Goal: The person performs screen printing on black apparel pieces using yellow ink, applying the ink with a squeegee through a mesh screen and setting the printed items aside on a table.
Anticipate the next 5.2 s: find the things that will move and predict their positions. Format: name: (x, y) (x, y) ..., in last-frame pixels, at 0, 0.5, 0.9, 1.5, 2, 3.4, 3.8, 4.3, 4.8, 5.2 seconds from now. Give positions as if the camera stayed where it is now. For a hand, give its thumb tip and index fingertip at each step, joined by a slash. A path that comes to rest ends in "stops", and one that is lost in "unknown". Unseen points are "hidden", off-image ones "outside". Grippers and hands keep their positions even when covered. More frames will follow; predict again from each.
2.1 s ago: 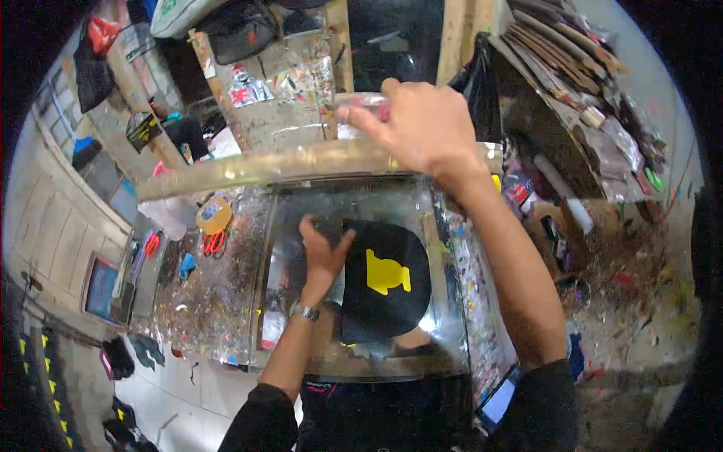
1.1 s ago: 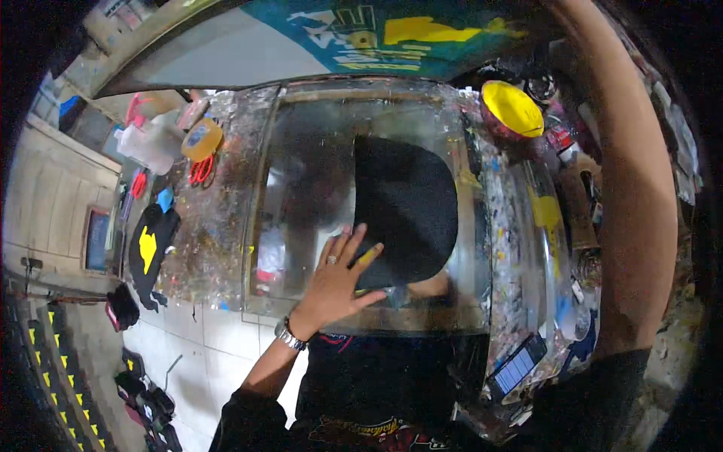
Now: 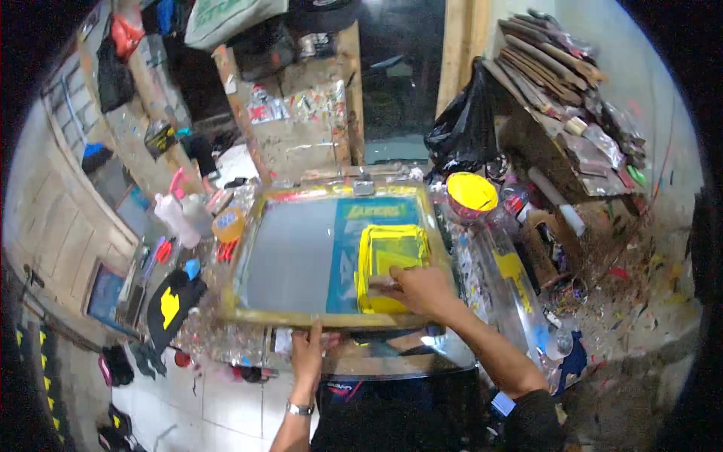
wooden screen printing frame: (337, 255) (339, 264) (339, 265) (340, 257) (353, 167) hidden (323, 149) (322, 147) (333, 221) (333, 265)
squeegee: (390, 285) (392, 241) (388, 229) (393, 309) (391, 120) hidden hidden hidden (381, 217) (397, 309)
black fabric panel: hidden hidden hidden hidden (397, 283) (219, 314) (217, 321) stops
left hand: (317, 322)/(314, 321) (324, 338)/(323, 345) (325, 339)/(324, 345) (316, 332)/(313, 333) (361, 235)/(343, 223) (224, 361)/(203, 370) (389, 343)/(382, 307) (386, 345)/(380, 315) (321, 295)/(304, 277) (317, 340)/(319, 339)
right hand: (387, 291)/(402, 278) (392, 249)/(395, 237) (387, 238)/(392, 228) (394, 316)/(403, 300) (375, 130)/(411, 124) unknown

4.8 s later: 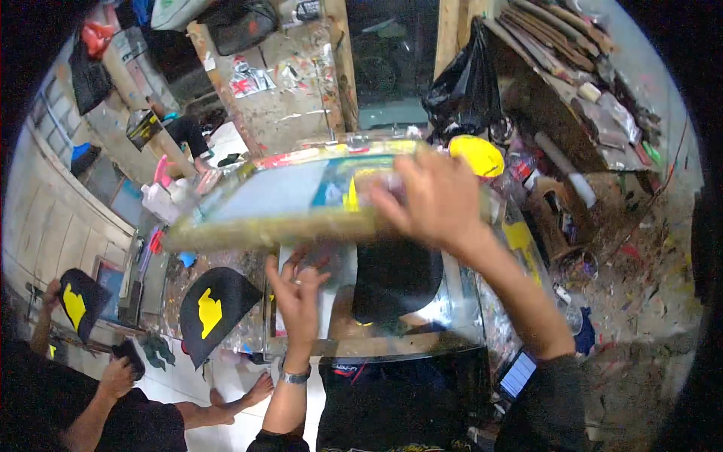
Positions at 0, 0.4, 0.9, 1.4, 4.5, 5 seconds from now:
wooden screen printing frame: (328, 194) (333, 238) (339, 238) (343, 242) hidden hidden
squeegee: (384, 186) (405, 285) (403, 255) (412, 256) hidden hidden
left hand: (321, 277)/(302, 256) (321, 320)/(323, 319) (319, 325)/(321, 323) (316, 326)/(321, 331) (386, 321)/(355, 279) (390, 320)/(383, 291)
right hand: (372, 192)/(399, 170) (415, 285)/(419, 271) (409, 248)/(412, 234) (420, 254)/(421, 246) unknown

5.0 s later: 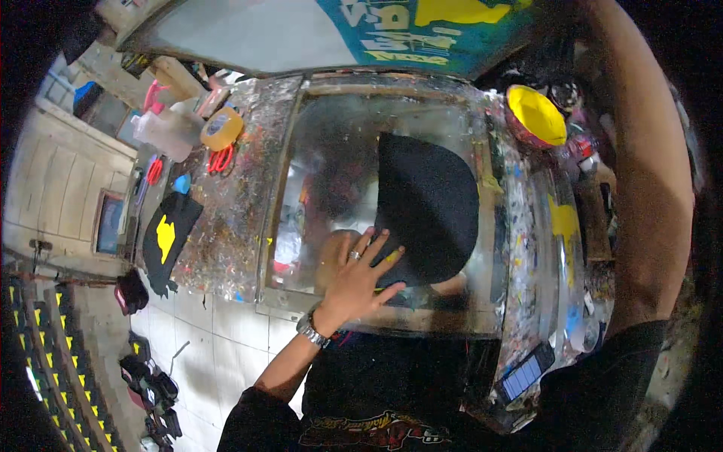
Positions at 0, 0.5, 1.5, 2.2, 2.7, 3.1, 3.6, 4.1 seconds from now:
wooden screen printing frame: hidden (340, 141) (363, 179) (356, 179) (357, 158) (354, 30) (339, 16) (323, 19)
squeegee: hidden hidden (423, 139) (422, 189) (430, 233) outside hidden hidden
black fabric panel: (425, 210) (415, 211) (415, 211) (415, 211) (415, 211) (415, 211) (194, 245) (155, 252)
left hand: (402, 284)/(400, 247) (257, 214)/(249, 188) (309, 274)/(308, 274) (307, 272)/(308, 272) (268, 253)/(275, 254) (369, 153)/(345, 140) (176, 278)/(174, 281) (401, 286)/(398, 242)

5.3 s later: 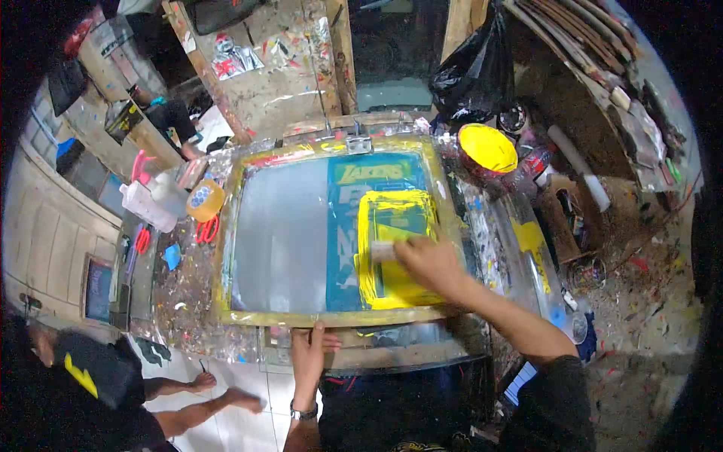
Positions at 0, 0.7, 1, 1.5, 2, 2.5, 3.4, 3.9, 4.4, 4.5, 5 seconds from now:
wooden screen printing frame: (333, 234) (328, 234) (335, 230) (337, 234) (338, 150) (318, 93) (290, 98) (327, 222) (324, 236) (326, 236) (332, 235)
squeegee: (392, 252) (377, 253) (387, 213) (393, 302) (383, 87) outside (405, 167) (399, 262) (387, 216) (387, 220) (393, 210)
black fabric panel: hidden hidden hidden hidden (435, 265) (194, 281) (152, 298) stops
left hand: (318, 323)/(316, 326) (313, 331)/(308, 329) (311, 327)/(312, 329) (310, 323)/(310, 325) (335, 202)/(300, 189) (168, 311)/(165, 317) (384, 333)/(378, 298) (303, 305)/(302, 298) (318, 331)/(323, 337) (329, 344)/(320, 339) (327, 335)/(301, 295)
right hand: (400, 252)/(400, 242) (384, 251)/(381, 240) (389, 225)/(395, 210) (398, 309)/(405, 293) (366, 102)/(413, 92) outside outside/(411, 12) (389, 260)/(409, 240) (396, 230)/(399, 216) (390, 233)/(396, 216) (399, 218)/(399, 200)

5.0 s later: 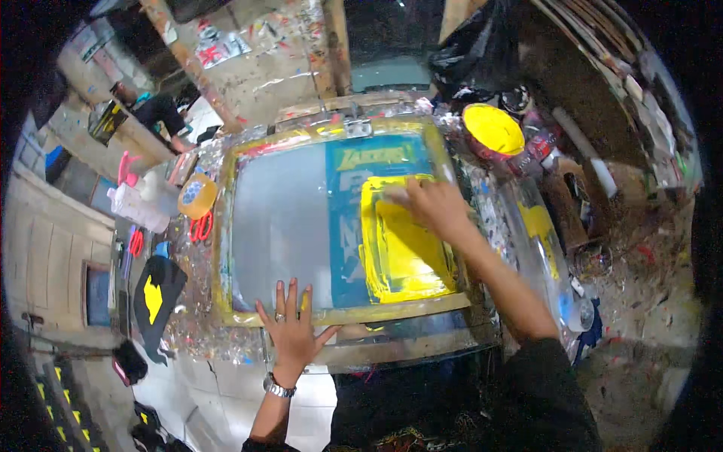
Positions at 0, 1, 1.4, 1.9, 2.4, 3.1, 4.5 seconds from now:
wooden screen printing frame: (337, 224) (336, 221) (324, 111) (304, 85) (306, 78) (295, 85) (329, 228)
squeegee: (401, 195) (398, 278) (442, 38) outside hidden hidden (403, 299)
black fabric panel: hidden hidden (415, 265) (273, 271) (176, 313) (176, 313) hidden
left hand: (336, 328)/(307, 288) (330, 320)/(304, 295) (344, 171)/(284, 169) (228, 293)/(227, 295) (368, 318)/(344, 282) (390, 321)/(378, 284) (282, 321)/(281, 320)
right hand: (407, 204)/(407, 185) (405, 296)/(421, 277) (408, 43)/(467, 50) outside outside outside/(383, 3) (511, 128)/(521, 135)

